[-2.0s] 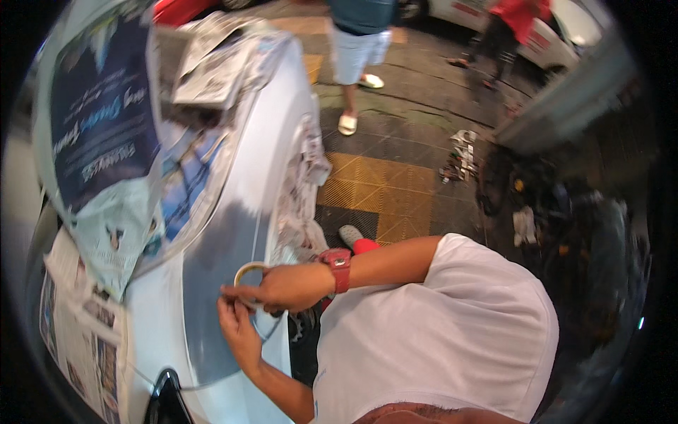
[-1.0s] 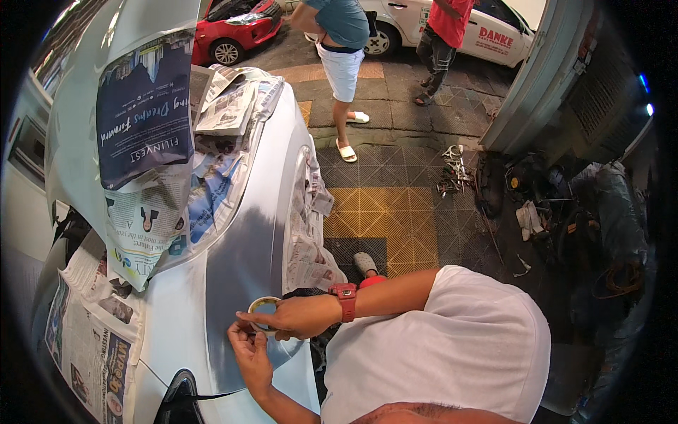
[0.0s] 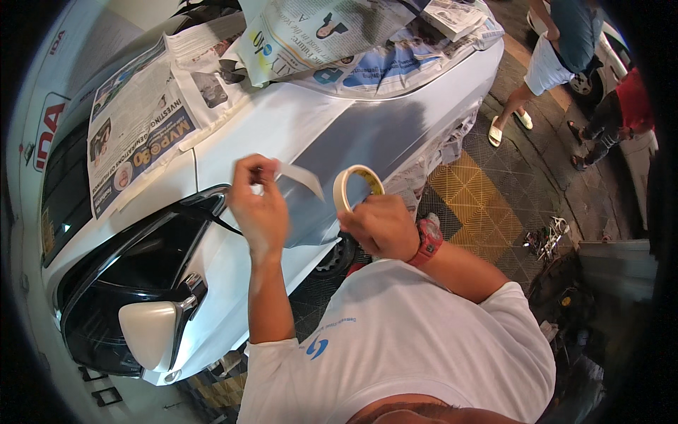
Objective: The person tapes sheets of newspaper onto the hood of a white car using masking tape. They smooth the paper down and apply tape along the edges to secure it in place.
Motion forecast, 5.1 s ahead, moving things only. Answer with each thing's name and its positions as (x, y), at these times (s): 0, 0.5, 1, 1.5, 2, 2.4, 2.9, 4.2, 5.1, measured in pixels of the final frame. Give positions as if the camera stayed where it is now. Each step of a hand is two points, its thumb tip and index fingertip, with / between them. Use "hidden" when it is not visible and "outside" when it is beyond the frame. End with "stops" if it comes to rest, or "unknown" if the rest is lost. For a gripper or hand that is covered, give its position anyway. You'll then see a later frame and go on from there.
roll of masking tape: (358, 192) (360, 89) (358, 79) (352, 78) (355, 76) (358, 73) (359, 75) (359, 79) (348, 164)
short strip of masking tape: (300, 177) (293, 106) (271, 86) (273, 85) (274, 82) (275, 83) (276, 82) (283, 84) hidden
left hand: (272, 158)/(268, 163) (273, 113)/(265, 116) (253, 95)/(243, 98) (253, 87)/(243, 88) (252, 88)/(244, 87) (254, 90)/(246, 86) (253, 90)/(244, 88) (259, 110)/(262, 89) (223, 162)/(224, 164)
right hand: (344, 221)/(342, 210) (308, 108)/(314, 101) (289, 80)/(300, 83) (291, 73)/(298, 74) (294, 74)/(301, 73) (291, 74)/(305, 71) (293, 73)/(307, 73) (309, 93)/(305, 75) (325, 202)/(328, 174)

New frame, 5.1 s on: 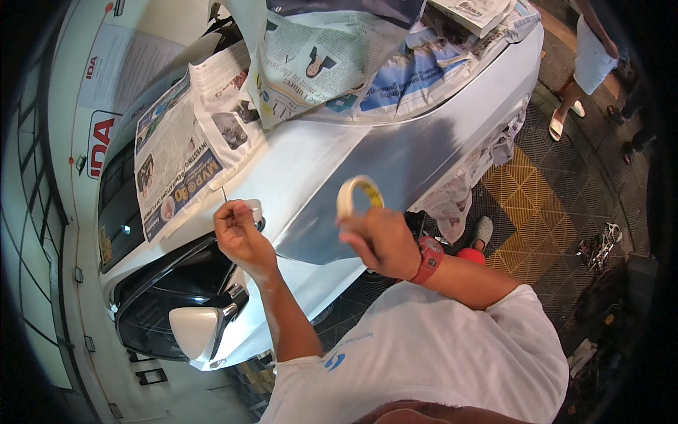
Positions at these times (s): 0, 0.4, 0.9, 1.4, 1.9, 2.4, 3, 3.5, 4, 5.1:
roll of masking tape: (360, 201) (394, 129) (372, 119) (360, 117) (364, 112) (360, 111) (360, 113) (361, 112) (360, 108) (362, 105)
short strip of masking tape: (253, 209) (310, 162) (295, 127) (292, 131) (290, 131) (287, 132) (285, 135) (289, 136) (291, 132) (297, 127)
left hand: (245, 203)/(249, 202) (291, 175)/(285, 173) (285, 152)/(280, 134) (288, 149)/(278, 134) (287, 147)/(276, 134) (286, 149)/(275, 136) (281, 153)/(267, 142) (283, 153)/(272, 141) (286, 153)/(276, 134) (294, 152)/(287, 128)
right hand: (338, 239)/(340, 213) (328, 159)/(336, 150) (315, 125)/(318, 120) (310, 124)/(313, 119) (311, 124)/(313, 122) (306, 123)/(309, 120) (306, 127)/(307, 120) (311, 127)/(314, 120) (307, 129)/(309, 122) (310, 121)/(315, 115)

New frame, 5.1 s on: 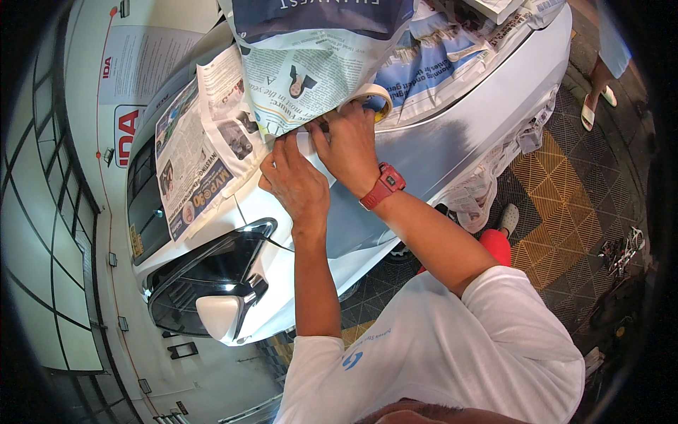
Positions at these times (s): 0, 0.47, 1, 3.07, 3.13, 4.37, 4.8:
roll of masking tape: (368, 104) (377, 104) (363, 118) (498, 216) (501, 203) (378, 103) (376, 105)
long strip of masking tape: hidden hidden hidden (321, 219) (316, 215) (307, 133) (304, 134)
left hand: (301, 155)/(292, 133) (302, 152)/(295, 130) (306, 154)/(296, 129) (261, 255)/(261, 260) (268, 264)/(261, 267) (279, 159)/(277, 141) (274, 156)/(273, 142)
right hand: (314, 125)/(318, 118) (323, 132)/(320, 120) (325, 146)/(315, 124) (486, 258)/(485, 242) (493, 251)/(490, 229) (355, 140)/(341, 131) (352, 141)/(339, 133)

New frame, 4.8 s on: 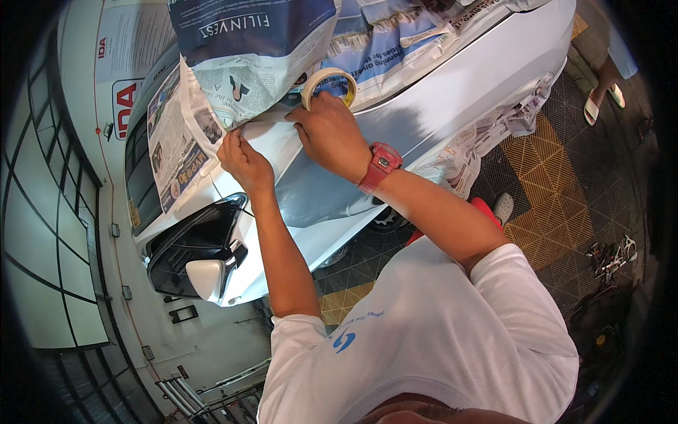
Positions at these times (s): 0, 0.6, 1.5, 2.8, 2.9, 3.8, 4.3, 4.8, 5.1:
roll of masking tape: (329, 91) (328, 88) (323, 88) (323, 90) (324, 88) (337, 78) (343, 78) stops
long strip of masking tape: (265, 120) (262, 121) (266, 119) (271, 117) (273, 117) (292, 112) (300, 111) (299, 109) (305, 108)
left hand: (242, 139)/(241, 127) (243, 139)/(240, 129) (250, 140)/(242, 124) (256, 143)/(252, 122) (258, 142)/(255, 120) (282, 140)/(288, 114) (284, 139)/(288, 114) (283, 136)/(290, 113) (297, 132)/(303, 113)
right hand: (305, 126)/(293, 119) (301, 125)/(291, 118) (298, 129)/(291, 123) (310, 127)/(296, 121) (308, 126)/(299, 122) (327, 115)/(307, 110) (328, 106)/(311, 101) (328, 111)/(309, 109) (331, 110)/(312, 109)

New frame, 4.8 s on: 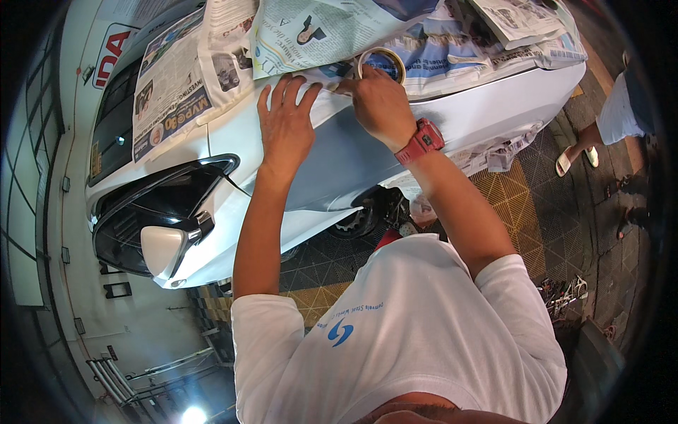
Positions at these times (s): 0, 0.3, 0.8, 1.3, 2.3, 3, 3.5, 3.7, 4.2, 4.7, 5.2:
roll of masking tape: (380, 69) (380, 70) (410, 74) (407, 68) (409, 65) (401, 61) (403, 58) (402, 61) (472, 172) (494, 184) (487, 198)
long strip of masking tape: (328, 85) (334, 86) (346, 90) (351, 89) (361, 91) (364, 92) (367, 90) (367, 90) (350, 88) (327, 90) (327, 90)
left hand: (302, 107)/(317, 86) (318, 107)/(330, 89) (321, 109)/(334, 90) (331, 109)/(343, 93) (346, 111)/(358, 95) (352, 108)/(358, 98) (354, 107)/(362, 97) (353, 108)/(362, 96) (359, 117)/(377, 95) (343, 115)/(352, 95) (338, 101)/(341, 97)
right hand: (357, 95)/(338, 88) (359, 96)/(340, 89) (374, 98)/(374, 85) (374, 88)/(373, 85) (382, 90)/(374, 90) (384, 88)/(377, 86) (391, 84)/(390, 84) (391, 91)/(388, 89) (447, 193)/(443, 182) (475, 202)/(473, 194) (473, 217)/(470, 212)

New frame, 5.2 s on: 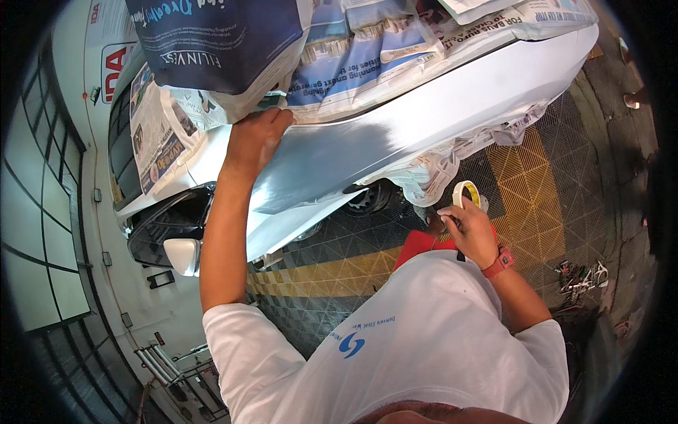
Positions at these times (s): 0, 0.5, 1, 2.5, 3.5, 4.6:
roll of masking tape: (466, 198) (473, 198) (459, 190) (406, 217) (383, 175) (380, 96)
short strip of masking tape: hidden hidden hidden (367, 212) (335, 176) (325, 123)
left hand: (284, 122)/(284, 119) (295, 122)/(299, 119) (340, 130)/(342, 120) (335, 196)/(330, 198) (312, 168)/(305, 157) (296, 133)/(305, 126)
right hand: (448, 220)/(445, 214) (452, 217)/(451, 211) (441, 210)/(439, 205) (394, 220)/(394, 216) (352, 192)/(359, 183) (362, 142)/(346, 124)

